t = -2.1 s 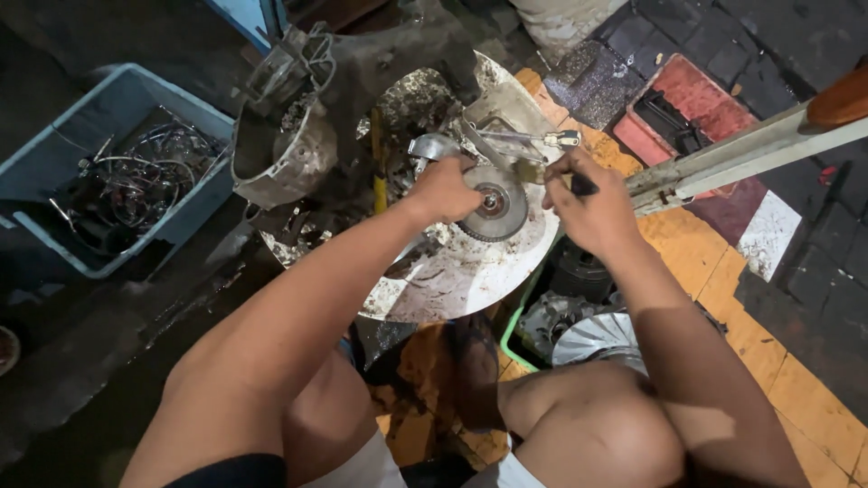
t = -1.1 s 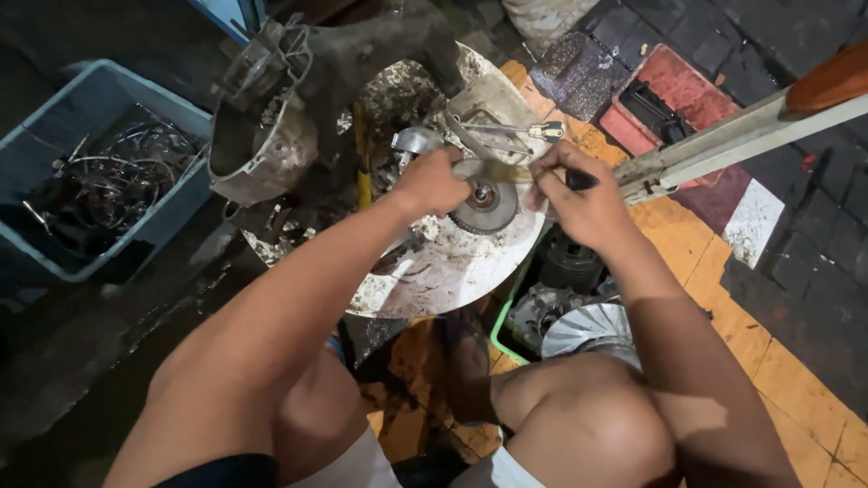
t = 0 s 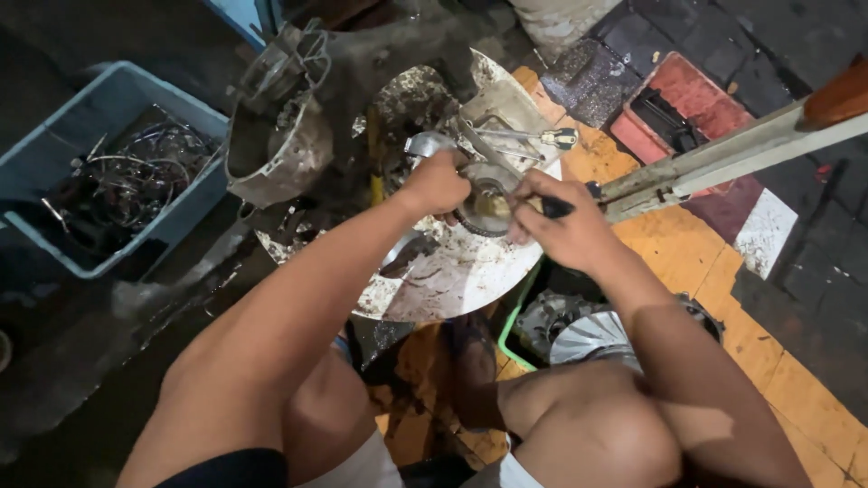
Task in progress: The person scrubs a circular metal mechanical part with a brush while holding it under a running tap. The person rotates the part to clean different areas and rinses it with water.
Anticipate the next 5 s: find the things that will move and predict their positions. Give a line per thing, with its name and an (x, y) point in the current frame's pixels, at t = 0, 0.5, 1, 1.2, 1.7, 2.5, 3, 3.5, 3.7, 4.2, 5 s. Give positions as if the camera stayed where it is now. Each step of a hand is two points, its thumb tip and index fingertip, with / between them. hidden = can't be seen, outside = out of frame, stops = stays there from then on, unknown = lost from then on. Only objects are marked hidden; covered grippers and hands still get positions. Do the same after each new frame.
black-handled paintbrush: (523, 205) (547, 204) (549, 195) (560, 194) (543, 181) (547, 183) (552, 204) (540, 178) (534, 182) (533, 180) (551, 181)
right hand: (512, 214)/(510, 214) (543, 201)/(536, 206) (555, 194)/(546, 198) (564, 189)/(558, 193) (548, 183)/(539, 188) (548, 180)/(542, 186) (550, 199)/(547, 203) (538, 186)/(535, 178) (531, 190)/(526, 185) (523, 185)/(519, 186) (556, 180)/(546, 177)

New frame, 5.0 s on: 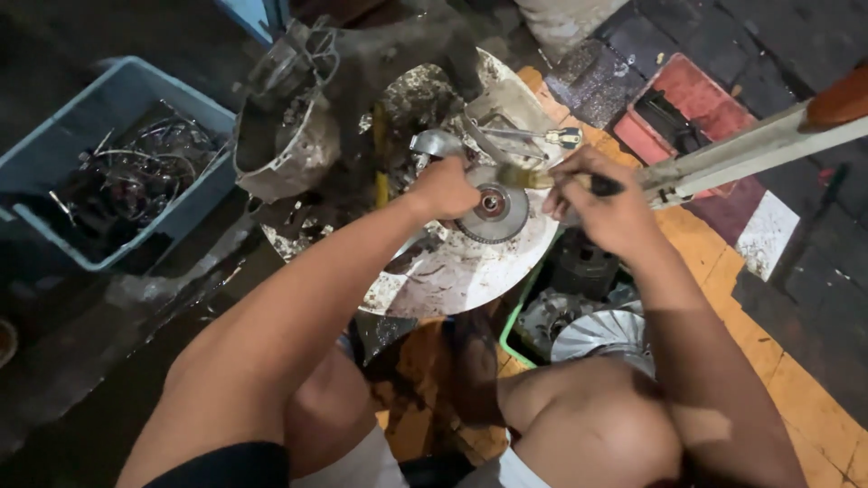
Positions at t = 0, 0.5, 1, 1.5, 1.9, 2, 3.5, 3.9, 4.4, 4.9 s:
black-handled paintbrush: (555, 179) (545, 182) (556, 177) (563, 199) (540, 204) (548, 213) (554, 216) (572, 180) (544, 182) (543, 185)
left hand: (474, 197)/(467, 181) (490, 194)/(472, 180) (491, 192)/(474, 181) (486, 185)/(468, 175) (486, 179)/(476, 174) (483, 179)/(477, 175) (488, 187)/(471, 190) (483, 180)/(466, 181) (484, 180)/(469, 176) (483, 188)/(476, 187)
right hand: (560, 178)/(550, 175) (533, 181)/(530, 180) (555, 187)/(550, 183) (558, 198)/(555, 201) (544, 210)/(537, 205) (549, 210)/(542, 211) (553, 210)/(548, 218) (571, 180)/(563, 179) (541, 179)/(535, 182) (538, 181)/(534, 186)

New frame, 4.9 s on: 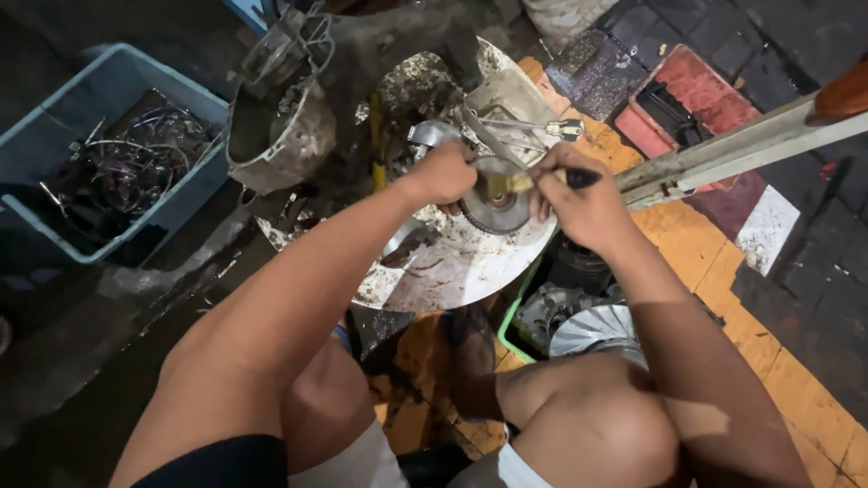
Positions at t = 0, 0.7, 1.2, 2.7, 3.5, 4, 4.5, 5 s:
black-handled paintbrush: (540, 179) (553, 193) (540, 176) (541, 205) (546, 204) (551, 197) (547, 185) (561, 180)
right hand: (535, 174)/(531, 180) (552, 185)/(549, 195) (542, 171)/(538, 177) (531, 212)/(532, 207) (536, 211)/(532, 210) (540, 204)/(537, 201) (545, 190)/(543, 190) (557, 191)/(557, 181)

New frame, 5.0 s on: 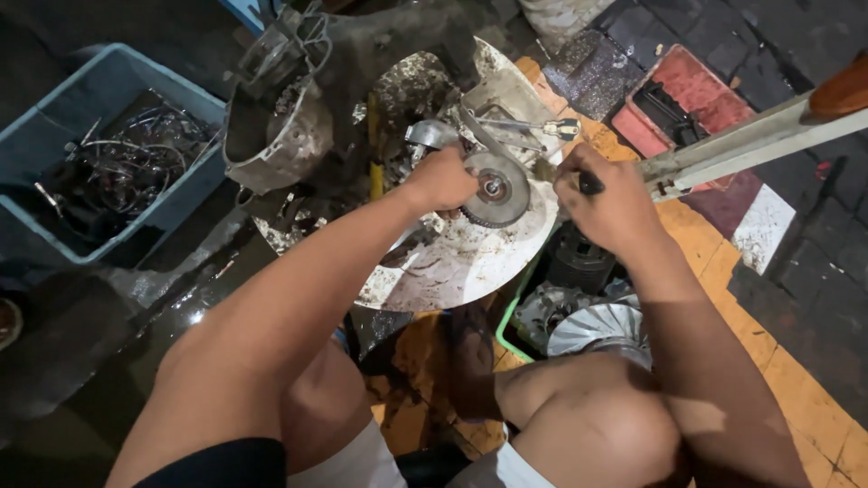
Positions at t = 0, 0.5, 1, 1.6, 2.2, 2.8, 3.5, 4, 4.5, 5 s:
round metal gear with shaft: (494, 188) (493, 187) (494, 189) (496, 191) (497, 193) (493, 188) (493, 190) (485, 189) (487, 186) (487, 158)
black-handled paintbrush: (563, 176) (573, 185) (540, 173) (537, 172) (533, 173) (559, 166) (555, 166) (545, 183) (555, 177) (562, 187)
left hand: (488, 178)/(467, 169) (488, 176)/(467, 167) (489, 178)/(468, 171) (480, 181)/(468, 167) (480, 188)/(483, 167) (488, 187)/(481, 168) (476, 184)/(477, 161) (484, 190)/(480, 142) (488, 231)/(493, 149) (505, 177)/(475, 132)
right hand: (558, 187)/(558, 177) (567, 188)/(564, 187) (532, 176)/(532, 175) (528, 171)/(524, 173) (520, 169)/(522, 167) (551, 174)/(548, 171) (553, 167)/(547, 168) (531, 189)/(531, 183) (546, 175)/(544, 180) (506, 211)/(513, 186)

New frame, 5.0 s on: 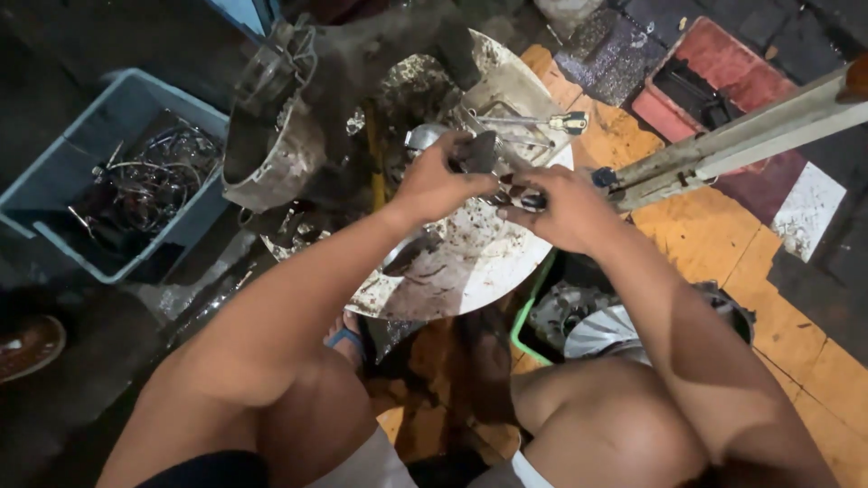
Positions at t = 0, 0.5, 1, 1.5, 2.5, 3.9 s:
round metal gear with shaft: (486, 165) (482, 164) (486, 185) (483, 212) (478, 220) (482, 220)
black-handled paintbrush: (567, 191) (573, 185) (582, 186) (566, 197) (562, 154) (569, 183)
left hand: (504, 186)/(474, 139) (490, 147)/(477, 135) (480, 136)/(487, 157) (462, 197)/(486, 173) (473, 226)/(478, 204) (486, 208)/(479, 201)
right hand: (509, 219)/(515, 193) (522, 200)/(525, 196) (533, 173)/(535, 183) (522, 219)/(527, 202) (544, 156)/(543, 164) (565, 161)/(559, 170)

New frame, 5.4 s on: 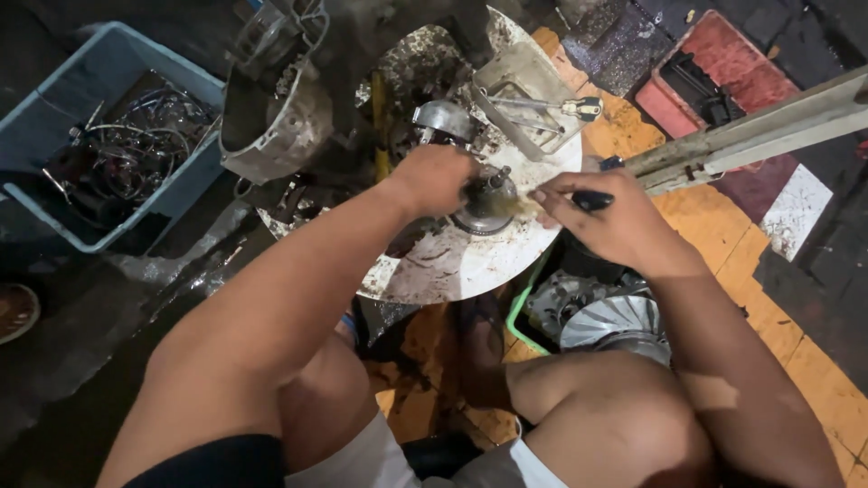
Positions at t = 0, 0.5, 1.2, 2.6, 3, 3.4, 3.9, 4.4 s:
black-handled paintbrush: (549, 201) (552, 198) (554, 189) (543, 152) (511, 243) (508, 242) (525, 246) (507, 255)
left hand: (463, 199)/(463, 189) (477, 192)/(484, 164) (502, 173)/(505, 173) (507, 170)/(502, 170) stops
right hand: (542, 198)/(533, 200) (547, 208)/(544, 199) (554, 186)/(553, 187) (536, 161)/(541, 163) (506, 252)/(504, 237) (511, 259)/(513, 240) (521, 256)/(531, 249) (503, 266)/(519, 268)

